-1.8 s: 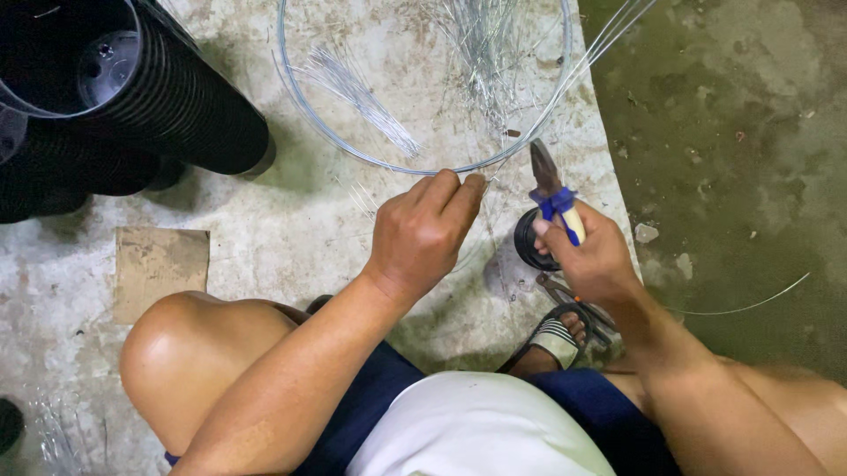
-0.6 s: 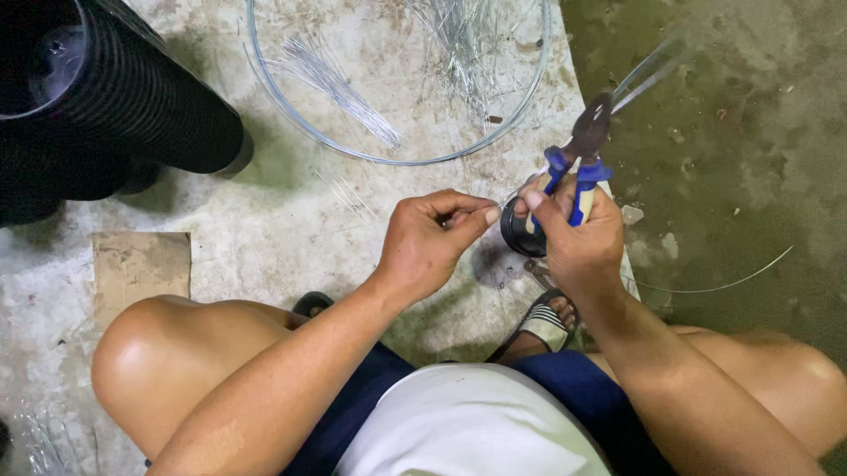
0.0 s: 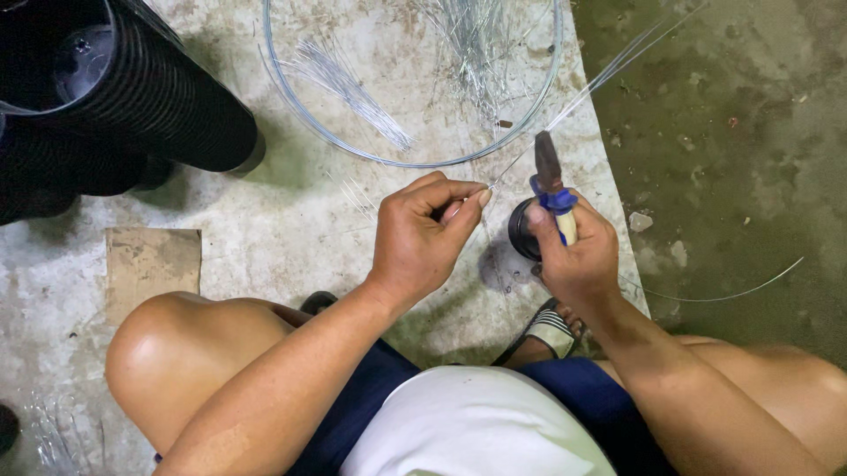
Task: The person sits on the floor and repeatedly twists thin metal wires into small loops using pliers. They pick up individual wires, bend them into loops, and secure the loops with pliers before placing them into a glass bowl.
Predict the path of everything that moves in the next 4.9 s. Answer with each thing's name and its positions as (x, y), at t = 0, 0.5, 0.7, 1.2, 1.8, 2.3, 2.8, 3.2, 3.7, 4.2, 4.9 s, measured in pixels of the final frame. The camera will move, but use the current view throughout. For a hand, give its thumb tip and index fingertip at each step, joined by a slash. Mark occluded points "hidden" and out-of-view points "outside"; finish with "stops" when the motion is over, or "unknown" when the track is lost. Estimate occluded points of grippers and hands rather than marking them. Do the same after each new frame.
pliers with blue and cream handles: (553, 193) (525, 220) (519, 226) (519, 227) (514, 227) (516, 228) (523, 221) (517, 221) (517, 223) (517, 225) (514, 230)
bunch of long thin metal wires: (562, 116) (573, 101) (569, 111) (574, 101) (563, 97) (549, 96) (558, 94) (556, 96) (548, 97) stops
left hand: (481, 200)/(483, 193) (478, 194)/(477, 181) (479, 194)/(476, 183) (475, 195)/(472, 185) (473, 189)/(471, 192) (469, 193)/(479, 199) (478, 190)/(473, 179) (473, 197)/(468, 174) (467, 204)/(470, 173) (465, 203)/(468, 176) (474, 191)/(474, 195)
right hand: (532, 211)/(534, 218) (517, 250)/(506, 235) (509, 257)/(499, 243) (513, 252)/(515, 237) (505, 257)/(498, 242) (508, 253)/(506, 245) (516, 245)/(517, 237) (509, 248)/(514, 235) (513, 255)/(501, 238) (511, 256)/(509, 246) (510, 259)/(512, 254)

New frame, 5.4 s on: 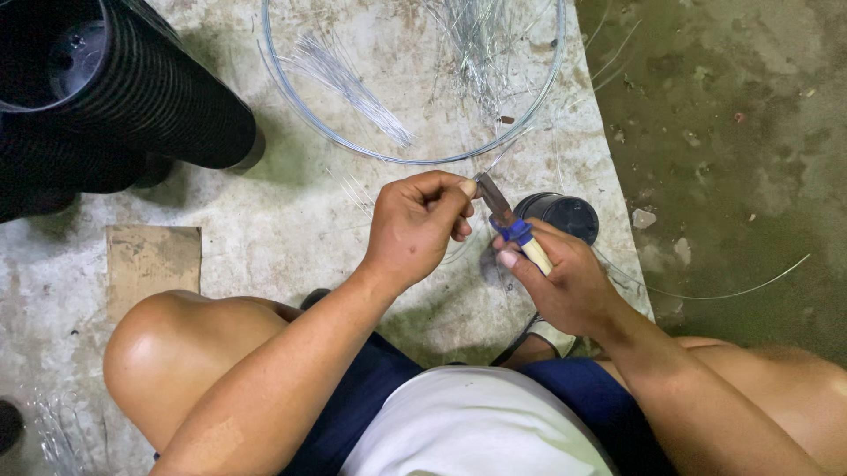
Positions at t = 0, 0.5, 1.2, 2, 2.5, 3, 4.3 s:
bunch of long thin metal wires: (556, 108) (560, 117) (570, 124) (584, 110) (582, 114) (543, 95) (541, 120)
left hand: (470, 187)/(479, 196) (463, 186)/(477, 199) (464, 194)/(478, 206) (471, 203)/(488, 216) (472, 200)/(486, 215) (482, 204)/(487, 208) (484, 206)/(485, 213)
right hand: (507, 259)/(501, 247) (502, 259)/(494, 253) (503, 253)/(498, 244) (509, 251)/(510, 239) (510, 257)/(506, 243) (515, 253)/(511, 237) (521, 253)/(519, 237)

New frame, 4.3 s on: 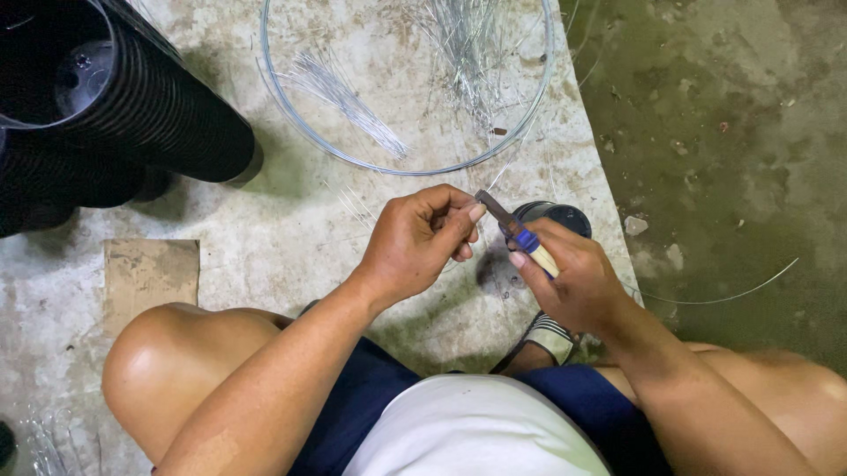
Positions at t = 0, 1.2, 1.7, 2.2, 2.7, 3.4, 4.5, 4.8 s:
pliers with blue and cream handles: (520, 235) (557, 214) stops
bunch of long thin metal wires: (532, 130) (484, 152) (479, 165) (472, 173) (448, 175) (413, 164) (403, 175) (409, 179)
left hand: (479, 213)/(480, 220) (478, 212)/(494, 208) (490, 226)/(506, 218) (496, 234)/(509, 225) (471, 199)/(487, 198) (404, 140)/(417, 145) (337, 104)/(350, 110) (352, 110)/(364, 117)
right hand: (516, 258)/(514, 242) (544, 246)/(562, 229) (500, 234)/(494, 239) (518, 251)/(517, 255) (513, 242)/(497, 256) (492, 268)/(502, 269) (494, 269)/(506, 233) (481, 259)/(479, 249)

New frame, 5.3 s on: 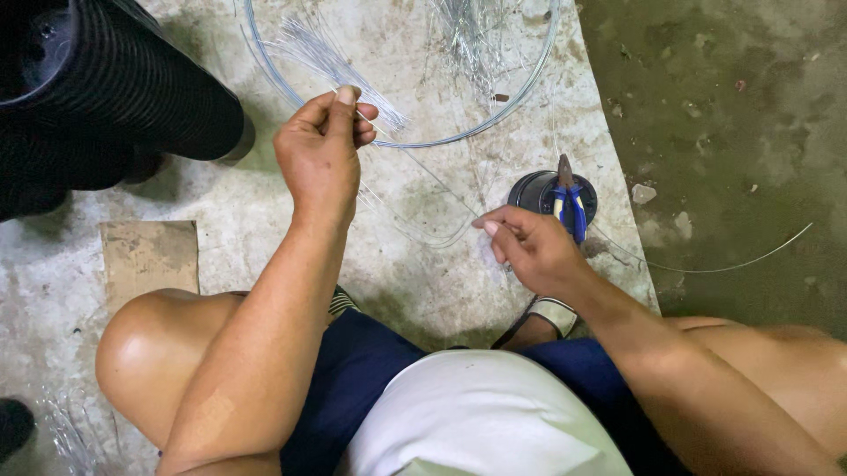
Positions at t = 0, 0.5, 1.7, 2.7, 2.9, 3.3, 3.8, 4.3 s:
bunch of long thin metal wires: (410, 156) (409, 154) (458, 163) (472, 160) (473, 167) (482, 173) (475, 168) (512, 197)
left hand: (348, 89)/(362, 95) (337, 85)/(353, 87) (383, 90)/(324, 45) (347, 75)/(343, 70) (366, 65)/(363, 66) (395, 82)/(385, 63) (405, 98)/(390, 65) (433, 131)/(420, 150)
right hand: (492, 233)/(479, 232) (497, 228)/(486, 240) (492, 242)/(486, 243) (477, 202)/(478, 200) (468, 227)/(471, 229) (470, 225)/(472, 233) (482, 217)/(482, 222) (570, 146)/(563, 147)

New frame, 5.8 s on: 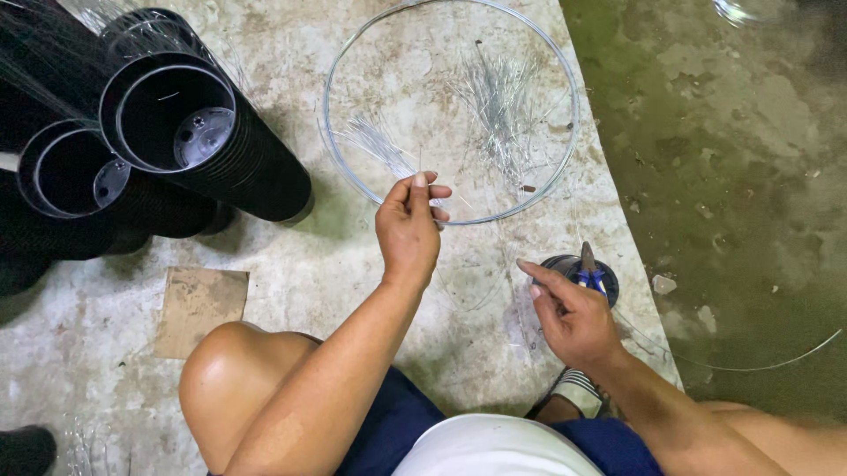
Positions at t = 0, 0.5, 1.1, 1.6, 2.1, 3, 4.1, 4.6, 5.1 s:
bunch of long thin metal wires: (463, 227) (458, 246) (524, 235) (521, 233) (463, 236) (477, 240) (470, 244) (446, 221) (505, 206)
left hand: (420, 180)/(436, 179) (454, 196)/(466, 192) (528, 253)/(531, 247) (523, 252)/(530, 249) (461, 191)/(473, 193) (354, 142)/(367, 157) (361, 147)/(373, 162) (384, 143)/(366, 118) (476, 206)/(445, 172)
right hand: (535, 293)/(524, 266) (488, 327)/(471, 316) (545, 241)/(555, 223) (537, 243)/(543, 229) (476, 295)/(476, 277) (560, 280)/(571, 275) (563, 289)/(566, 281) (550, 278)/(549, 279) (548, 265)/(549, 265)

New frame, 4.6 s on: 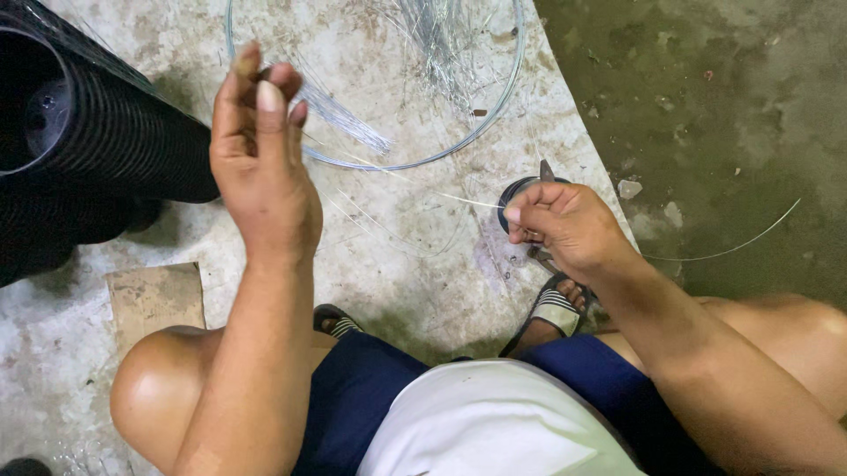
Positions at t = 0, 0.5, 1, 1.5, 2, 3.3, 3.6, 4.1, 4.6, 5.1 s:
bunch of long thin metal wires: (390, 172) (453, 141) (431, 155) (426, 156) (417, 156) (425, 161) (467, 166) (425, 178) (463, 150) (477, 186)
left hand: (268, 95)/(239, 67) (399, 152)/(333, 121) (484, 215)/(483, 205) (481, 209)/(480, 203) (481, 214)/(478, 210) (497, 230)/(493, 232) (501, 230)/(492, 249) (500, 236)/(501, 229) (498, 232)/(493, 235) (501, 252)/(498, 271)
right hand: (514, 213)/(514, 214) (511, 199)/(512, 198) (494, 220)/(491, 218) (499, 216)/(493, 215) (497, 217)/(494, 216) (515, 227)/(510, 233) (518, 247)/(519, 237) (533, 223)/(525, 229) (516, 230)/(513, 232) (518, 266)/(521, 254)

